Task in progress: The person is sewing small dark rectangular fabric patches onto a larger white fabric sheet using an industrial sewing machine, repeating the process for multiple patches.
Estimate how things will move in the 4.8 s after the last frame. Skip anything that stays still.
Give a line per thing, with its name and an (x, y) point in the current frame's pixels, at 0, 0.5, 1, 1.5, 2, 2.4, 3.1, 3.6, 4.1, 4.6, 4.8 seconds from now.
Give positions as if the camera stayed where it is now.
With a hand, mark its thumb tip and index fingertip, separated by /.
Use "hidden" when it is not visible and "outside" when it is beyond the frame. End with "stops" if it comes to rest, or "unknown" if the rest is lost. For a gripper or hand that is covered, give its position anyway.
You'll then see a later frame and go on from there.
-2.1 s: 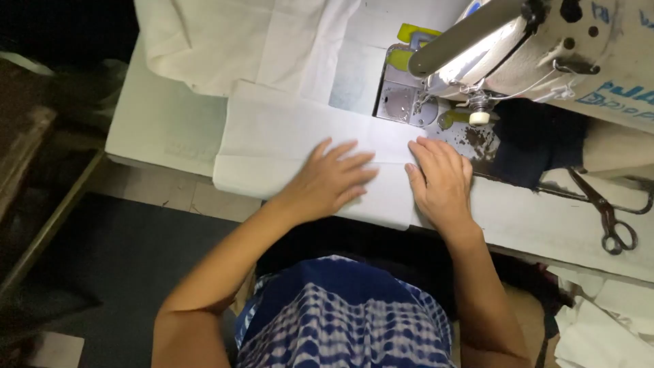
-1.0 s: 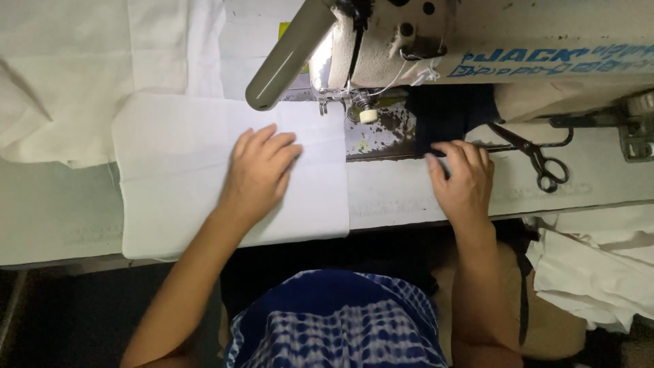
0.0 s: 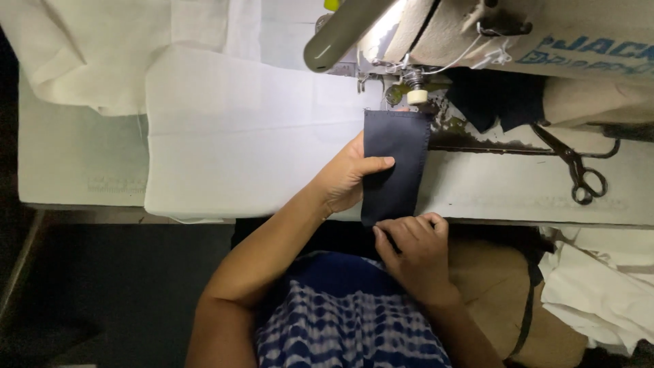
white fabric panel: (255, 141) (255, 141) (255, 141) (255, 141) (255, 141) (255, 141) (262, 162) (256, 154) (259, 146) (258, 154) (258, 157)
dark rectangular fabric patch: (394, 167) (381, 167) (362, 201) (282, 145) (282, 116) (290, 113) (293, 120) (289, 118) (286, 106) stops
left hand: (397, 160)/(399, 122) (388, 160)/(390, 107) (328, 229)/(329, 205) (244, 152)/(238, 126) (239, 113)/(216, 97) (246, 113)/(218, 104) (324, 132)/(335, 126) (305, 108)/(324, 113) (320, 114)/(348, 111) (238, 109)/(206, 92) (240, 103)/(227, 99)
right hand: (376, 227)/(379, 226) (370, 226)/(373, 224) (437, 198)/(423, 200) (353, 145)/(347, 133) (356, 128)/(348, 112) (362, 125)/(355, 109) (367, 123)/(360, 111) (370, 124)/(355, 112) (394, 98)/(375, 87) (362, 125)/(362, 110) (363, 123)/(366, 109)

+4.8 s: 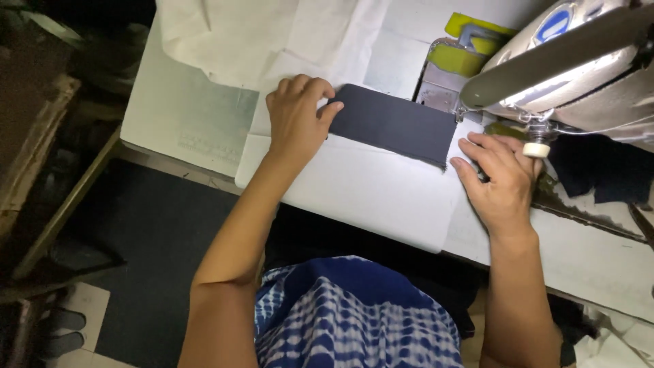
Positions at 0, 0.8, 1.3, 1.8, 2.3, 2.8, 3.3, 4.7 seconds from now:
white fabric panel: (353, 166) (363, 154) (369, 155) (371, 157) (374, 150) (378, 145) (381, 144) (506, 223)
dark rectangular fabric patch: (391, 126) (387, 119) (388, 122) (390, 128) (392, 118) (399, 92) (404, 81) (415, 166)
left hand: (339, 105)/(329, 99) (407, 139)/(412, 131) (437, 162)/(433, 155) (425, 161)/(438, 160) (433, 151)/(447, 145) (440, 130)/(450, 129) (442, 111)/(449, 114) (425, 179)/(446, 155)
right hand: (455, 157)/(463, 145) (465, 152)/(466, 141) (480, 155)/(466, 148) (532, 163)/(508, 159) (536, 166)/(514, 158) (529, 168)/(513, 162) (434, 295)/(420, 285) (505, 287)/(491, 260)

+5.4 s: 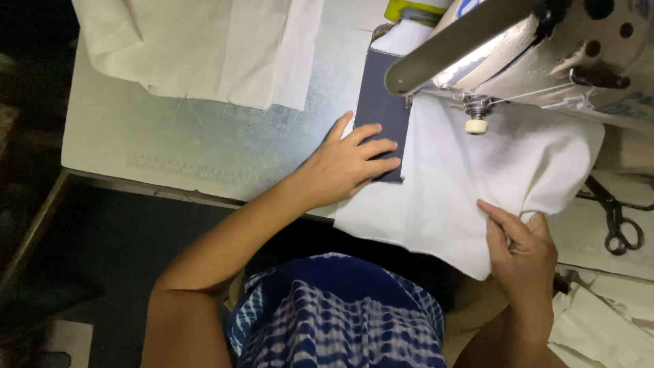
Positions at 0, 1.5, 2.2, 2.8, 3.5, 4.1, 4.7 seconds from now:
white fabric panel: (465, 169) (376, 47) (379, 43) (383, 2) outside stops
dark rectangular fabric patch: (382, 118) (347, 101) (354, 90) (352, 54) (362, 68) stops
white fabric panel: hidden hidden hidden hidden hidden (207, 26) (314, 132)
left hand: (372, 172)/(394, 164) (389, 122)/(395, 109) (394, 118)/(401, 102) (386, 59)/(404, 53) (265, 64)/(253, 73) outside (169, 214)/(195, 176)
right hand: (493, 223)/(484, 204) (425, 135)/(422, 125) (442, 128)/(432, 117) (468, 132)/(452, 113) (467, 138)/(451, 116) (466, 136)/(453, 116) (470, 146)/(464, 131)

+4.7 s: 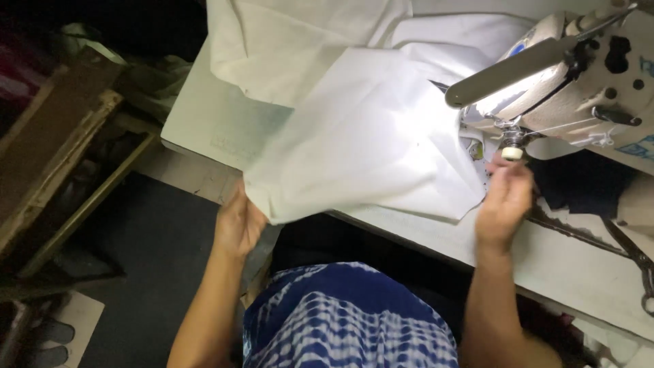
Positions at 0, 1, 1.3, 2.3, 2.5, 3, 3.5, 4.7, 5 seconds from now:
white fabric panel: (368, 143) (430, 204) (433, 202) (406, 183) stops
dark rectangular fabric patch: hidden (600, 192) (600, 191) (437, 204) (437, 203) (435, 202) (434, 202) (426, 209) (408, 207)
left hand: (242, 181)/(265, 159) (433, 222)/(456, 202) (424, 198)/(438, 191) (402, 172)/(404, 143) (386, 192)/(400, 150) (380, 182)/(397, 157) (382, 177)/(398, 156) (381, 165)/(395, 151) (387, 184)/(396, 149)
right hand: (504, 172)/(500, 160) (579, 229)/(595, 219) (601, 207)/(603, 201) (491, 208)/(501, 192) (502, 208)/(505, 193) (506, 208)/(506, 194) (488, 215)/(497, 198) (403, 220)/(402, 194) (490, 213)/(484, 203)

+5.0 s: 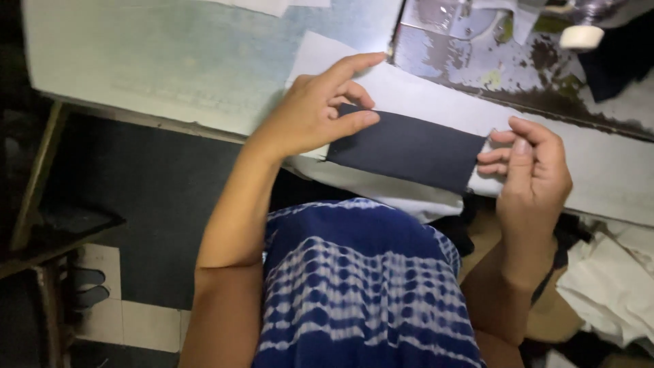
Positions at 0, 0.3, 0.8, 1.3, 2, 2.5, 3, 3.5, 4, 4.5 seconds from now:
white fabric panel: (409, 133) (423, 121) (428, 123) (415, 126) (415, 126) (415, 126) (413, 136) (379, 120) (376, 104) (378, 92)
dark rectangular fabric patch: (406, 149) (410, 141) (423, 106) (415, 139) (419, 91) (414, 90) (414, 90) (365, 67) (371, 33) outside
left hand: (374, 119)/(382, 60) (366, 127)/(386, 73) (375, 91)/(390, 52) (363, 123)/(359, 120) (350, 71)/(318, 53) (256, 31)/(259, 4) (418, 116)/(458, 111) (402, 100)/(414, 99) (419, 66)/(448, 55) (434, 41)/(447, 41)
right hand: (522, 140)/(512, 123) (524, 132)/(513, 114) (535, 94)/(524, 78) (475, 145)/(479, 137) (475, 105)/(508, 82) (475, 105)/(506, 80) (469, 111)/(498, 81) (463, 99)/(440, 79) (502, 58)/(464, 38) (542, 30)/(513, 22)

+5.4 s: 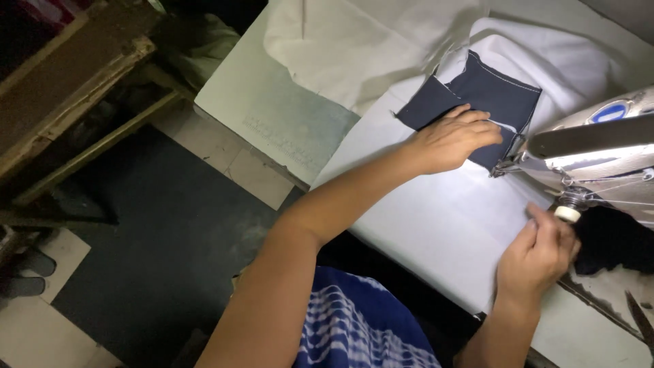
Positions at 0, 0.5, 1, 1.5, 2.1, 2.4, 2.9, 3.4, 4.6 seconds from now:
white fabric panel: (536, 61) (536, 61) (486, 113) (519, 117) (503, 105) (481, 99) (455, 90) (439, 91) (375, 116)
dark rectangular fabric patch: (496, 94) (504, 92) (423, 188) (450, 169) (461, 157) (456, 145) (462, 121) (450, 161) hidden
white fabric panel: (429, 204) (437, 198) (530, 266) (525, 259) (536, 244) (547, 226) (540, 184) (529, 153) (460, 129)
dark rectangular fabric patch: (458, 125) (458, 127) (447, 208) (451, 206) (467, 184) (477, 166) (495, 131) (498, 126) (443, 166)
left hand: (460, 139)/(497, 142) (473, 126)/(512, 122) (440, 176)/(422, 168) (455, 228)/(461, 202) (448, 231)/(472, 216) (429, 198)/(466, 210) (455, 162)/(485, 174) (500, 98)/(545, 98) (462, 181)/(477, 193)
right hand: (537, 220)/(532, 208) (463, 296)/(492, 277) (613, 296)/(636, 275) (548, 335)/(534, 323) (553, 300)/(576, 285) (581, 283)/(603, 263) (608, 211)/(625, 200) (585, 201)/(620, 195) (506, 215)/(484, 213)

